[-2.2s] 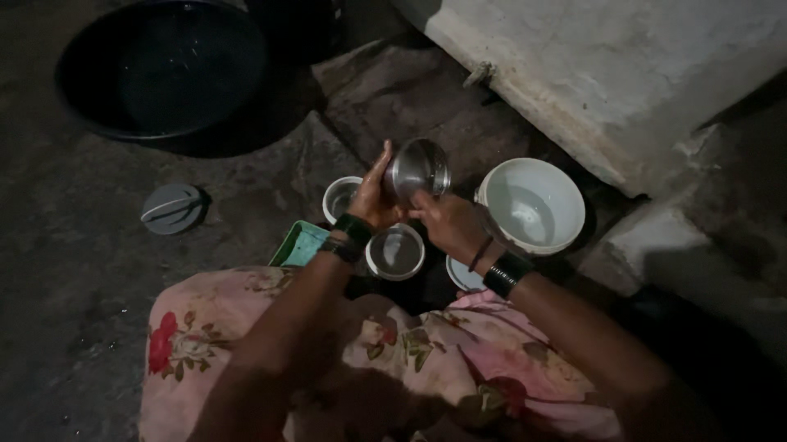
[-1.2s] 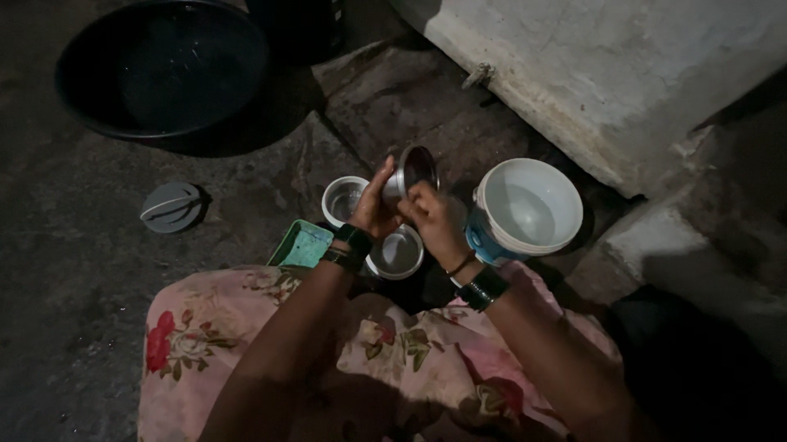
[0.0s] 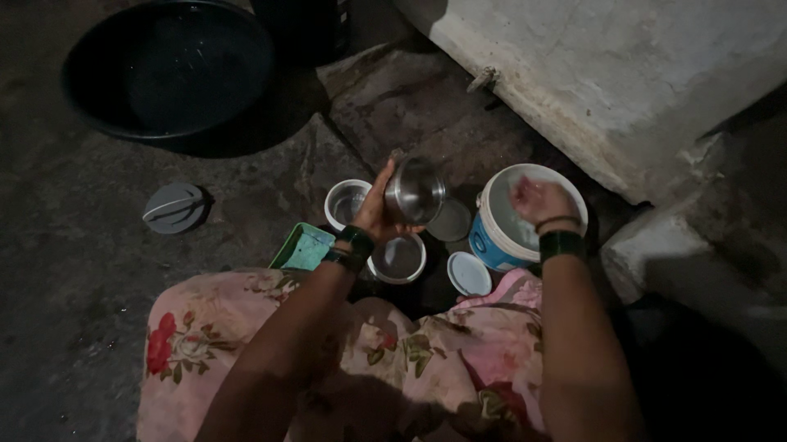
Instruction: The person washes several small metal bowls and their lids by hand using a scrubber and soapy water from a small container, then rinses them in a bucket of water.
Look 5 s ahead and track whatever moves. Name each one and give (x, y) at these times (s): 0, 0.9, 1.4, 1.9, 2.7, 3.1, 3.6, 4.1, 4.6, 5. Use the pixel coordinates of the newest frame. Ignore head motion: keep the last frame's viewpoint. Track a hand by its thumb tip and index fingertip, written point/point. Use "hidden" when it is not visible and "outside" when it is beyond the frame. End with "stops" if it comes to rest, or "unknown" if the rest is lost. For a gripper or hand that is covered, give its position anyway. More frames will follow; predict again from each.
small steel bowl: (416, 190) (436, 201) (440, 200) (432, 200) (450, 190) (441, 207) (452, 211) (356, 144) (220, 204) (220, 210)
left hand: (391, 162)/(422, 179) (445, 204)/(418, 167) (447, 195)/(433, 169) (401, 171)/(437, 194) (456, 195)/(427, 161) (437, 177)/(442, 190) (445, 185)/(459, 198) (376, 152)/(321, 132) (253, 196)/(196, 184) (355, 221)/(348, 204)
right hand: (519, 183)/(509, 186) (520, 171)/(510, 174) (518, 168)/(513, 175) (488, 164)/(473, 176) (540, 160)/(530, 159) (527, 220)/(536, 221) (474, 154)/(460, 162) (513, 162)/(505, 165) (506, 165)/(504, 171) (512, 173)/(513, 186)

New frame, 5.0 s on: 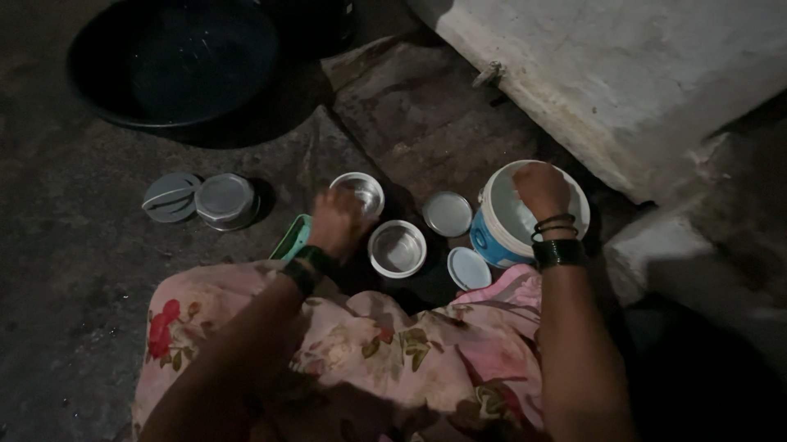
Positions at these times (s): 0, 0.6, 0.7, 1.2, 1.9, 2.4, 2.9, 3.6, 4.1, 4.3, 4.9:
grey bowl with white rim: (357, 199) (412, 192) (432, 201) (456, 175) (452, 189) (446, 188) (440, 187) (450, 194) (452, 189) (466, 196) (471, 199)
left hand: (361, 215)/(354, 198) (390, 176)/(393, 186) (408, 183)/(409, 191) (438, 170)/(444, 169) (423, 157)/(436, 186) (416, 153)/(430, 181) (420, 155)/(435, 176) (426, 158)/(432, 192) (433, 160)/(445, 189) (437, 173)/(445, 187) (449, 177)/(457, 182)
right hand: (519, 171)/(520, 184) (525, 178)/(519, 179) (514, 158)/(504, 158) (449, 207)/(458, 141) (445, 209)/(465, 151) (441, 208)/(456, 150) (435, 215)/(447, 157) (440, 211)/(457, 156) (436, 209)/(455, 152) (484, 168)/(484, 168) (532, 164)/(518, 168)

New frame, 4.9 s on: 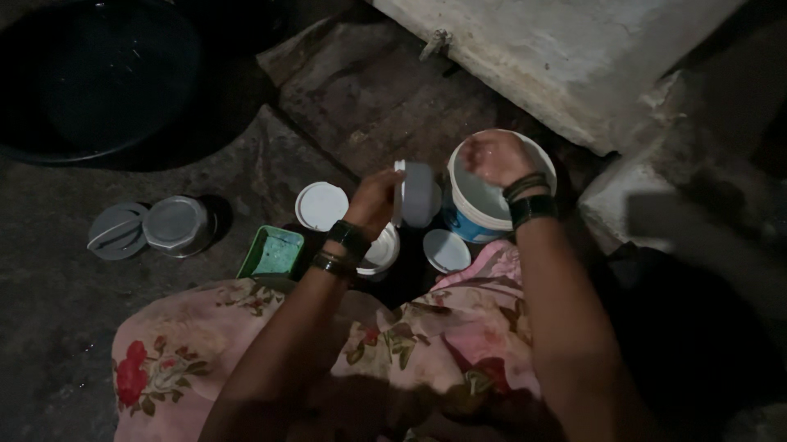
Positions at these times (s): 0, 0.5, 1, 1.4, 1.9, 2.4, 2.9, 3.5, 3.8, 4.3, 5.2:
grey bowl with white rim: (416, 194) (406, 188) (402, 179) (394, 176) (373, 167) (369, 174) (366, 176) (378, 188) (379, 191) (374, 183) (372, 183)
left hand: (398, 171)/(407, 174) (411, 196)/(409, 191) (392, 207)/(405, 188) (379, 191)/(364, 156) (331, 160)/(372, 159) (321, 164)/(369, 167) (330, 160)/(357, 151) (366, 162)/(361, 153) (339, 166)/(380, 168) (335, 168)/(374, 174) (355, 165)/(357, 162)
right hand: (482, 141)/(469, 147) (495, 144)/(484, 148) (406, 181)/(398, 176) (394, 187)/(389, 176) (370, 202)/(374, 197) (363, 205)/(365, 200) (369, 205)/(375, 201) (509, 163)/(495, 167) (452, 147)/(432, 153) (369, 225)/(374, 212) (477, 140)/(464, 145)

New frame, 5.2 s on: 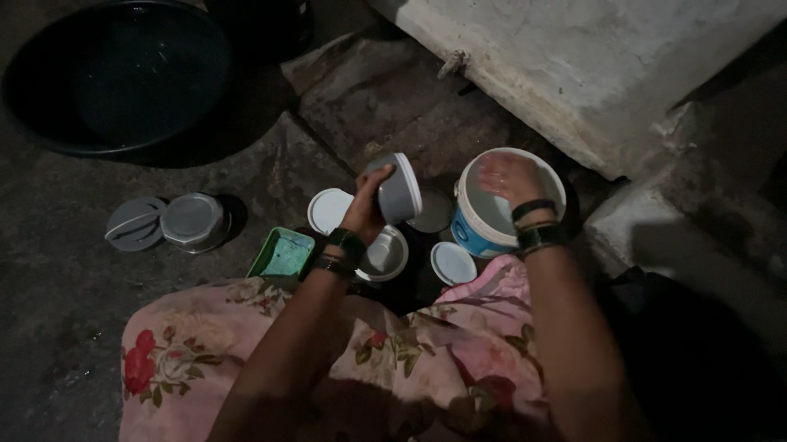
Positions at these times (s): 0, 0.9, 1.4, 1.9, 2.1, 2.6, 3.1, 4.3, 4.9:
grey bowl with white rim: (396, 188) (427, 198) (417, 187) (412, 163) (440, 156) (496, 206) (497, 201) (326, 164) (219, 201)
left hand: (383, 169)/(382, 167) (419, 167)/(423, 177) (399, 154)/(423, 169) (429, 180)/(376, 136) (418, 171)/(388, 149) (398, 200)/(396, 200) (409, 207)/(409, 208) (348, 182)/(298, 145) (253, 196)/(199, 177)
right hand: (499, 156)/(485, 159) (458, 145)/(444, 151) (430, 172)/(431, 159) (438, 174)/(429, 167) (466, 159)/(463, 147) (495, 199)/(494, 188) (496, 204)/(495, 195) (466, 166)/(461, 165) (473, 165)/(476, 160)

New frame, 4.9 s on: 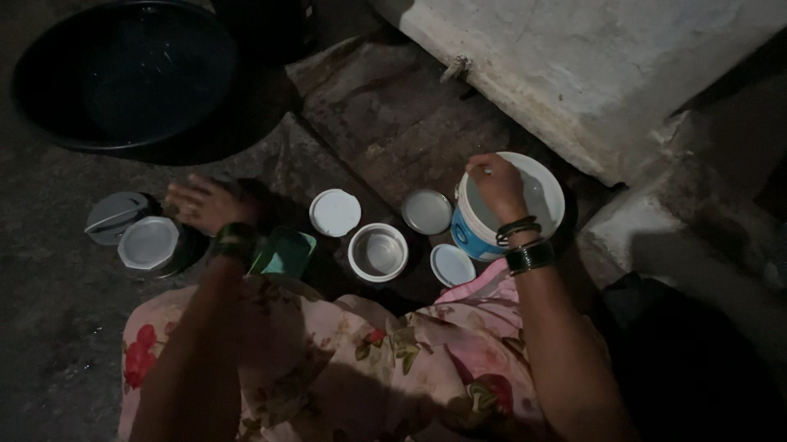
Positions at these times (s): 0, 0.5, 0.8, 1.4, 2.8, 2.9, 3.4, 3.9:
grey bowl with white rim: (378, 253) (378, 249) (417, 220) (429, 207) (407, 173) (407, 174) (399, 181) (419, 197)
left hand: (252, 196)/(198, 176) (400, 271)/(398, 254) (396, 204)/(400, 201) (412, 186)/(420, 185) (364, 174)/(385, 172) (365, 173)/(386, 170) (365, 174)/(379, 171) (384, 185)/(394, 190)
right hand: (471, 166)/(474, 162) (508, 168)/(507, 178) (503, 198)/(508, 206) (506, 164)/(498, 172) (391, 192)/(392, 161) (402, 184)/(409, 149) (513, 174)/(511, 180) (460, 159)/(449, 167)

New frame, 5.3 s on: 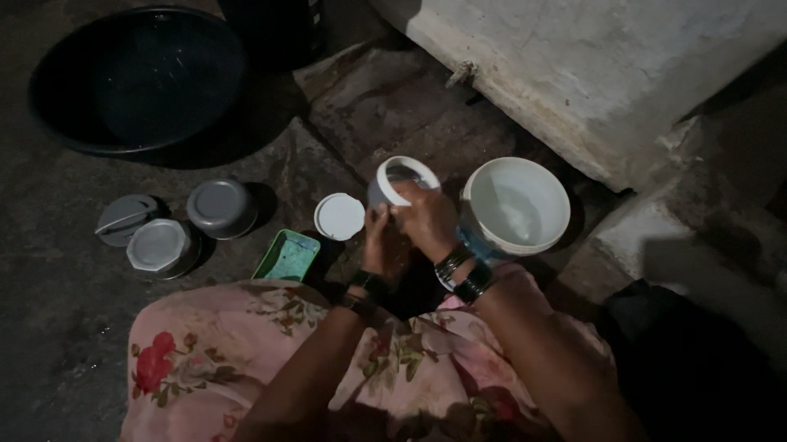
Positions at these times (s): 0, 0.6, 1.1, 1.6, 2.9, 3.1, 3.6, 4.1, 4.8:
grey bowl with white rim: (403, 187) (388, 190) (389, 194) (414, 207) (404, 200) (398, 198) (448, 163) (499, 212) (493, 212)
left hand: (382, 205)/(378, 194) (340, 178)/(386, 175) (364, 169)/(392, 173) (420, 223)/(382, 169) (372, 195)/(403, 190) (363, 189)/(392, 183) (359, 198)/(393, 206) (375, 214)/(394, 224) (382, 222)/(397, 234)
right hand: (393, 206)/(394, 187) (389, 215)/(378, 203) (407, 216)/(411, 208) (509, 198)/(504, 204) (389, 200)/(385, 188) (394, 233)/(389, 214) (481, 168)/(477, 169) (502, 207)/(509, 200) (488, 216)/(490, 213)

